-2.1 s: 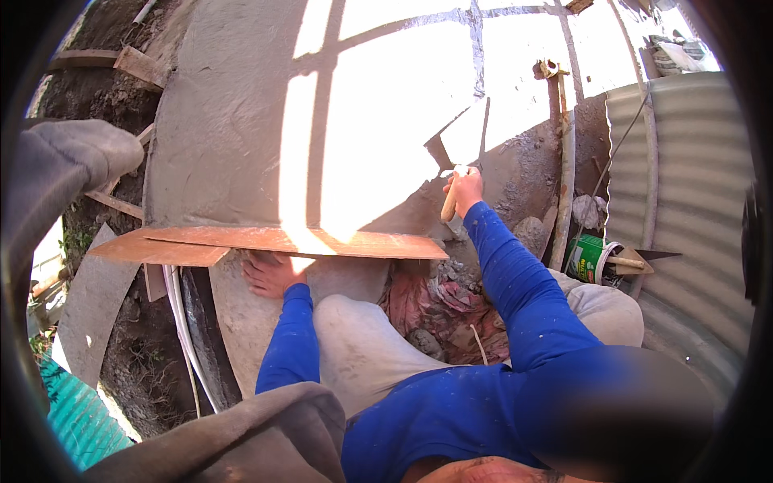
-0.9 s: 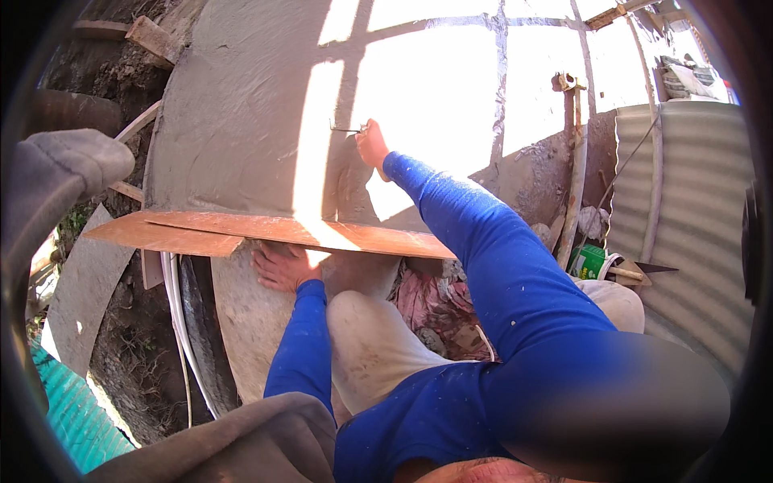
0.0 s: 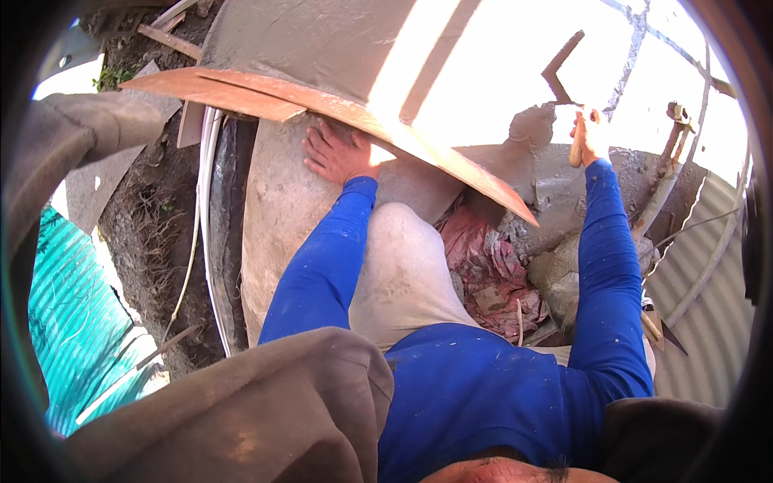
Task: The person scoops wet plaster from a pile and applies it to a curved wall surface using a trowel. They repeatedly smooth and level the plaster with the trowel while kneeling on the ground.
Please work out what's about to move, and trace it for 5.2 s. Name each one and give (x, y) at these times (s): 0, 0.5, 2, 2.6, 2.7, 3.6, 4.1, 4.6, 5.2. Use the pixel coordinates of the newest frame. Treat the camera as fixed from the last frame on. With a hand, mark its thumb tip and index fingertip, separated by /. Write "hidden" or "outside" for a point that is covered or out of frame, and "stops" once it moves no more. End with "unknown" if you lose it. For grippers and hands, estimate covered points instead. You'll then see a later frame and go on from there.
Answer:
pointed steel trowel with wooden handle: (585, 94) (576, 70) (585, 32) (571, 2) outside (604, 19) (602, 21) (618, 28) outside
left hand: (351, 136)/(316, 125) (343, 138)/(309, 131) (339, 140)/(305, 135) (346, 140)/(308, 133) (343, 143)/(304, 136) (344, 144)/(303, 137) (342, 147)/(302, 139) (344, 143)/(304, 136) (339, 149)/(299, 144)
right hand: (572, 106)/(575, 108) (571, 99)/(578, 95) (574, 62)/(586, 52) (563, 26)/(577, 17) (563, 23)/(574, 14) (595, 33)/(607, 25) (596, 38)/(607, 33) (613, 39)/(619, 40) (550, 6)/(560, 1)

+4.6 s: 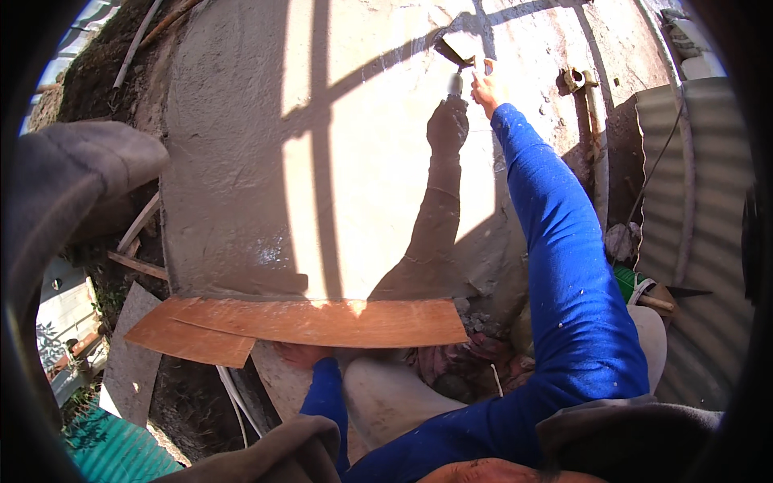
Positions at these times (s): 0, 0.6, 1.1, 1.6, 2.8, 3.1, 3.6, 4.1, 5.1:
pointed steel trowel with wooden handle: (467, 53) (387, 58) (397, 72) (461, 87) (456, 125) (478, 145) (361, 144) (275, 226) (524, 189)
left hand: (306, 323)/(273, 332) (304, 328)/(273, 338) (307, 324)/(274, 334) (305, 325)/(275, 333) (302, 322)/(278, 328) (301, 319)/(278, 325) (304, 317)/(278, 323) (302, 316)/(278, 321) (311, 310)/(271, 313)
right hand: (469, 72)/(477, 64) (395, 94)/(401, 79) (404, 106)/(414, 88) (458, 119)/(466, 101) (450, 167)/(464, 147) (472, 179)/(486, 161) (367, 190)/(377, 164) (324, 266)/(314, 233) (529, 264)/(540, 224)

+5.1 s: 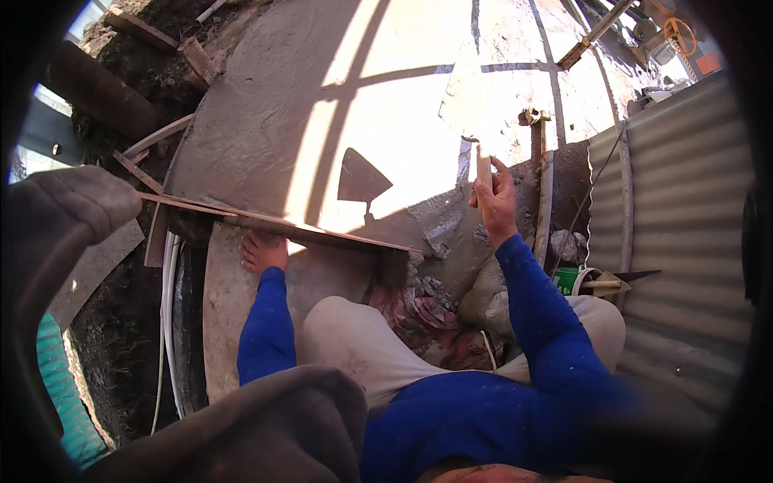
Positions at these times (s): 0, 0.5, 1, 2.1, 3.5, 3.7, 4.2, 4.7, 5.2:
pointed steel trowel with wooden handle: (472, 126) (450, 180) (413, 177) (441, 172) (442, 174) (421, 174) (456, 162) (429, 147) (454, 138)
left hand: (283, 240)/(247, 230) (288, 283)/(248, 251) (291, 283)/(252, 250) (285, 285)/(246, 250) unknown
right hand: (476, 179)/(485, 159) (447, 207)/(450, 202) (412, 206)/(415, 198) (439, 193)/(442, 191) (435, 193)/(438, 193) (429, 193)/(431, 192) (448, 177)/(448, 179) (429, 164)/(427, 170) (454, 147)/(452, 155)

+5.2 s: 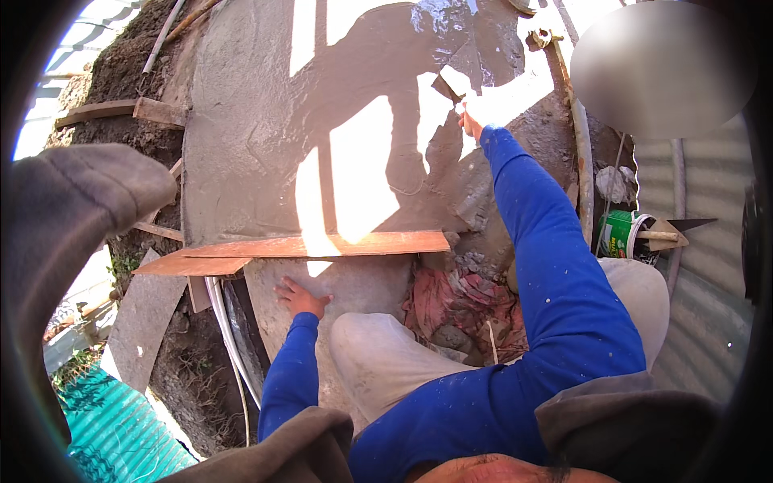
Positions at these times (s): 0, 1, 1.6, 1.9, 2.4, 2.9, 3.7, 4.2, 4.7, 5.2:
pointed steel trowel with wooden handle: (460, 89) (456, 123) (400, 154) (409, 145) (476, 148) (467, 165) (472, 150) (433, 162) (450, 148) (440, 157)
right hand: (463, 100)/(464, 108) (453, 146)/(459, 142) (403, 173)/(405, 175) (414, 169)/(418, 170) (474, 173)/(479, 175) (463, 186)/(468, 186) (469, 167)/(469, 169) (434, 179)/(435, 181) (449, 164)/(450, 167) (438, 174)/(441, 176)

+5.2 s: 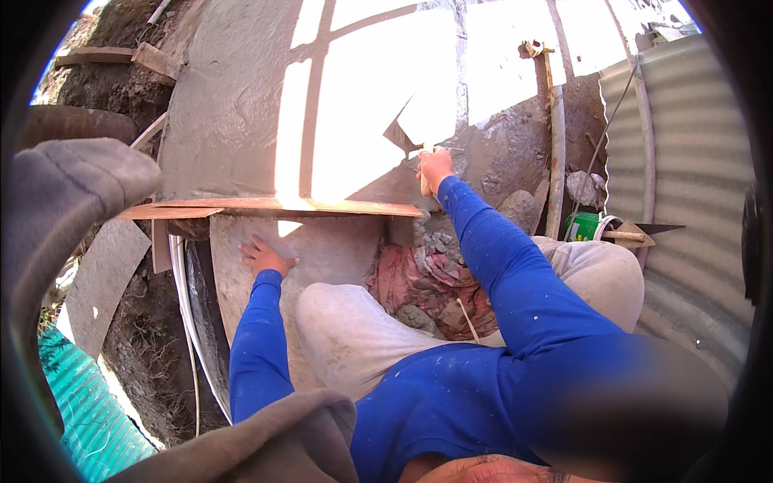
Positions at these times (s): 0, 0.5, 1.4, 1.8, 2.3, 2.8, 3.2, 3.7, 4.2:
pointed steel trowel with wooden handle: (422, 138) (418, 135) (413, 140) (452, 109) (462, 135) (438, 137) (399, 111) (419, 133) (371, 121)
left hand: (295, 262)/(250, 235) (294, 261)/(249, 234) (295, 259)/(251, 233) (294, 257)/(251, 231) (300, 242)/(253, 230) (302, 241)/(253, 232) (301, 242)/(254, 231) (307, 243)/(255, 235) (309, 241)/(255, 234)
right hand: (418, 153)/(420, 156) (424, 156)/(424, 158) (431, 156)/(436, 158) (490, 112)/(483, 102) (496, 134)/(491, 127) (470, 132)/(465, 127) (432, 105)/(428, 100) (446, 121)/(445, 116) (389, 108)/(385, 104)

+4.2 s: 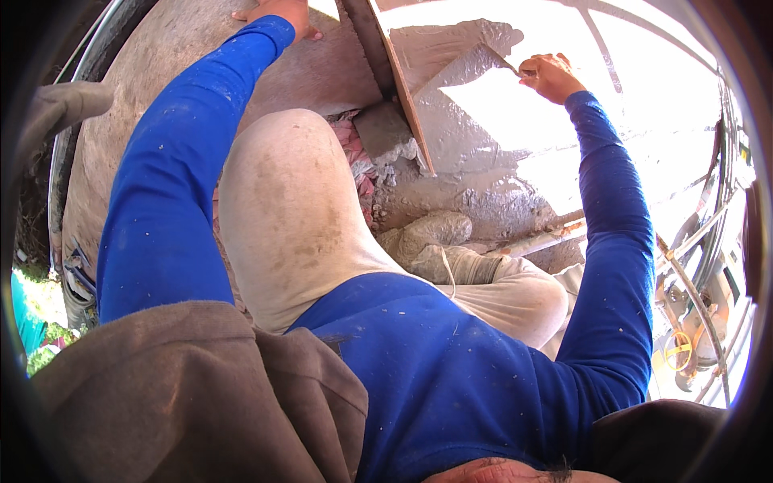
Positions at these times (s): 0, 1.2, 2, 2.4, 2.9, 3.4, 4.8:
pointed steel trowel with wooden handle: (498, 59) (522, 112) (489, 68) (510, 50) (520, 124) (485, 77) (482, 82)
right hand: (522, 81)/(523, 73) (543, 141)/(546, 136) (511, 95)/(514, 93) (523, 85)/(526, 88) (511, 135)/(512, 137) (466, 122)/(476, 110) (495, 113)/(498, 108)

